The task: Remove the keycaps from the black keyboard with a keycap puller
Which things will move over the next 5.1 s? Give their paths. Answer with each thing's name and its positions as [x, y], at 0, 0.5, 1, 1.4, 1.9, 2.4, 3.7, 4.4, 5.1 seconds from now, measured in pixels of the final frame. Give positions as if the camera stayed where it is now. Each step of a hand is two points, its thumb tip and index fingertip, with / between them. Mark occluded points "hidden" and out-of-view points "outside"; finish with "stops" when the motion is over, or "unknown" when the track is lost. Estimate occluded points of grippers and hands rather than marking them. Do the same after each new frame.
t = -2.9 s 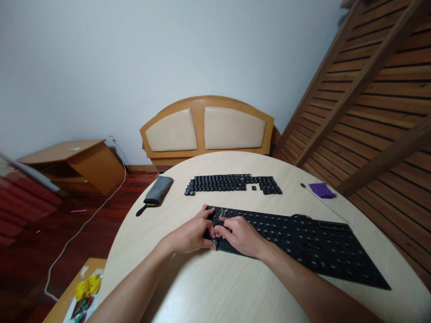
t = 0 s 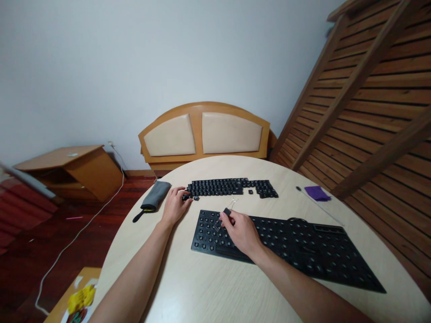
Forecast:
black keyboard: [277, 241] [277, 241] [277, 241] [277, 241] [277, 242] [271, 242] stops
wire keycap puller: [228, 212] [227, 212] [226, 213] [226, 213] [229, 210] [243, 202] [258, 234] [259, 231] [262, 225]
long black spacebar keycap: hidden hidden hidden hidden hidden [240, 256] [237, 256] [235, 255] [225, 233]
left hand: [190, 199]/[190, 195] [188, 199]/[189, 196] [196, 199]/[196, 197] [195, 200]/[195, 195] [206, 236]/[209, 231] [227, 258]/[231, 242] [229, 259]/[232, 253] [234, 260]/[233, 253] [221, 239]/[223, 233]
right hand: [222, 213]/[220, 221] [222, 213]/[222, 222] [221, 214]/[222, 223] [222, 214]/[221, 222] [225, 211]/[223, 219] [236, 205]/[232, 206] [250, 236]/[248, 238] [250, 230]/[250, 243] [254, 223]/[253, 236]

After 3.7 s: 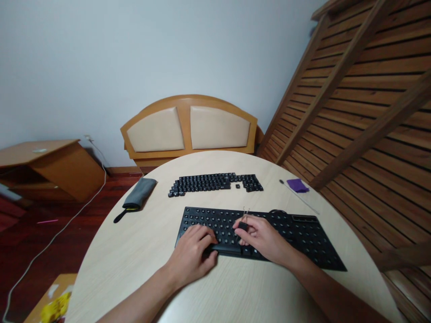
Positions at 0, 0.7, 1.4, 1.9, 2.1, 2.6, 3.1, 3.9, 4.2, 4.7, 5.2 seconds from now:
wire keycap puller: [243, 226] [244, 223] [247, 218] stops
long black spacebar keycap: [223, 249] [221, 247] [211, 228] [202, 191] [201, 193] stops
left hand: [215, 252]/[218, 247] [220, 252]/[220, 246] [208, 233]/[210, 227] [197, 194]/[201, 191] [197, 194]/[200, 191] [196, 196]/[199, 194] [189, 197]/[190, 193] [190, 196]/[191, 193] [190, 195]/[190, 193] [189, 195]/[190, 191] [227, 258]/[225, 220]
right hand: [235, 229]/[234, 230] [235, 223]/[235, 235] [239, 216]/[238, 228] [237, 220]/[236, 231] [237, 220]/[236, 231] [237, 219]/[236, 231] [237, 219]/[236, 232] [237, 220]/[236, 232] [237, 220]/[236, 232] [236, 220]/[235, 233] [239, 218]/[236, 229]

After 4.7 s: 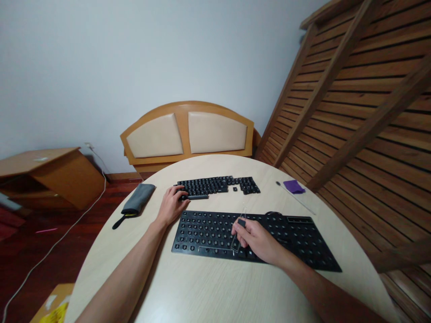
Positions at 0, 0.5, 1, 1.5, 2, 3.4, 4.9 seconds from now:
black keyboard: [250, 237] [246, 237] [236, 238] [221, 234] stops
wire keycap puller: [241, 223] [243, 222] [237, 231] [237, 236] [233, 234] [245, 218] [243, 221]
small black keycap: [241, 254] [241, 254] [241, 254] [241, 254] [241, 254] [218, 228] [212, 195]
left hand: [187, 199]/[188, 195] [224, 261]/[222, 223] [228, 269]/[224, 238] [225, 262]/[223, 252] [223, 260]/[221, 257] [216, 231]/[219, 228] [211, 199]/[215, 195]
right hand: [233, 223]/[232, 236] [235, 220]/[233, 232] [228, 232]/[229, 241] [227, 239]/[226, 251] [226, 237]/[223, 240] [238, 217]/[235, 222] [235, 220]/[231, 225]

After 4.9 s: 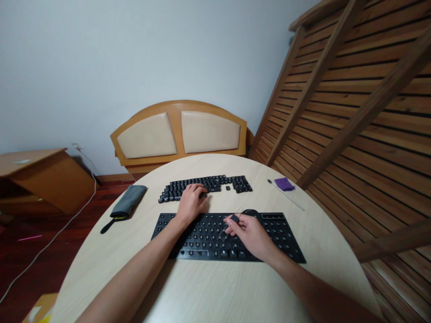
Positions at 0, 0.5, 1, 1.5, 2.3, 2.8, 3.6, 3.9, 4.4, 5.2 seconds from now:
wire keycap puller: [235, 219] [217, 230] [204, 228] [198, 231] [201, 241] [201, 235] [200, 232] [197, 231] [195, 232] [200, 226]
small black keycap: [224, 254] [224, 254] [224, 254] [224, 254] [224, 254] [224, 254] [224, 254] [207, 247] [209, 244] [212, 199]
left hand: [204, 198]/[208, 194] [214, 232]/[216, 237] [204, 228]/[202, 232] [201, 233]/[200, 238] [208, 244]/[210, 247] [204, 231]/[207, 240] [203, 227]/[208, 236] [201, 225]/[204, 237] [195, 222]/[198, 234] [201, 220]/[206, 223]
right hand: [226, 219]/[224, 223] [208, 241]/[217, 245] [219, 255]/[215, 239] [217, 260]/[216, 247] [216, 257]/[215, 251] [215, 257]/[215, 252] [215, 257]/[218, 252] [215, 257]/[217, 251] [215, 254]/[217, 249] [216, 202]/[215, 199]

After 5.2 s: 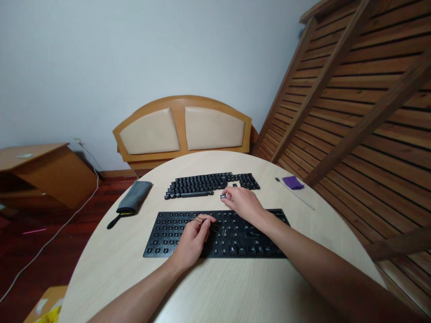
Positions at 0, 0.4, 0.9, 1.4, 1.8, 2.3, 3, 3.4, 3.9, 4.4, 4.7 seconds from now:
wire keycap puller: [209, 224] [210, 224] [209, 224] [211, 232] [209, 235] [211, 243] [214, 240] [208, 232] stops
small black keycap: [234, 250] [234, 250] [234, 250] [234, 250] [234, 250] [234, 250] [233, 250] [236, 248] [233, 209] [224, 193] [222, 191]
left hand: [211, 218]/[215, 221] [212, 219]/[216, 221] [211, 219]/[215, 222] [216, 224]/[218, 232] [216, 232]/[213, 253] [218, 241]/[221, 246] [220, 236]/[220, 257] [208, 224]/[212, 234] [213, 222]/[216, 230] stops
right hand: [224, 200]/[223, 197] [221, 193]/[219, 191] [220, 195]/[218, 190] [240, 252]/[240, 242] [234, 260]/[233, 248] [234, 257]/[234, 249] [233, 256]/[235, 250] [234, 256]/[238, 249] [233, 212]/[233, 209] [225, 194]/[224, 192] [223, 194]/[222, 191]

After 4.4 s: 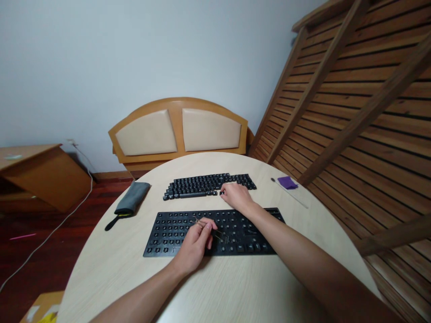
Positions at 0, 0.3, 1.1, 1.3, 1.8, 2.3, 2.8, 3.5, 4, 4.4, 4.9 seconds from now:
black keyboard: [220, 231] [220, 231] [220, 231] [219, 230] [210, 231] stops
small black keycap: [240, 249] [240, 249] [240, 249] [240, 249] [240, 249] [240, 249] [240, 249] [240, 249] [231, 243] [230, 196] [226, 191]
left hand: [213, 221]/[216, 230] [212, 222]/[216, 230] [213, 221]/[217, 229] [212, 221]/[216, 229] [215, 229]/[216, 244] [215, 229]/[216, 243] [213, 227]/[215, 239] [215, 229]/[217, 243] [210, 221]/[213, 232] [213, 223]/[215, 233] [214, 223]/[216, 234]
right hand: [223, 194]/[222, 192] [221, 194]/[220, 191] [234, 228]/[231, 212] [242, 259]/[232, 225] [230, 259]/[230, 247] [230, 256]/[230, 248] [230, 257]/[232, 249] [229, 257]/[231, 251] [229, 251]/[231, 244] [230, 198]/[230, 196] [228, 192]/[226, 190]

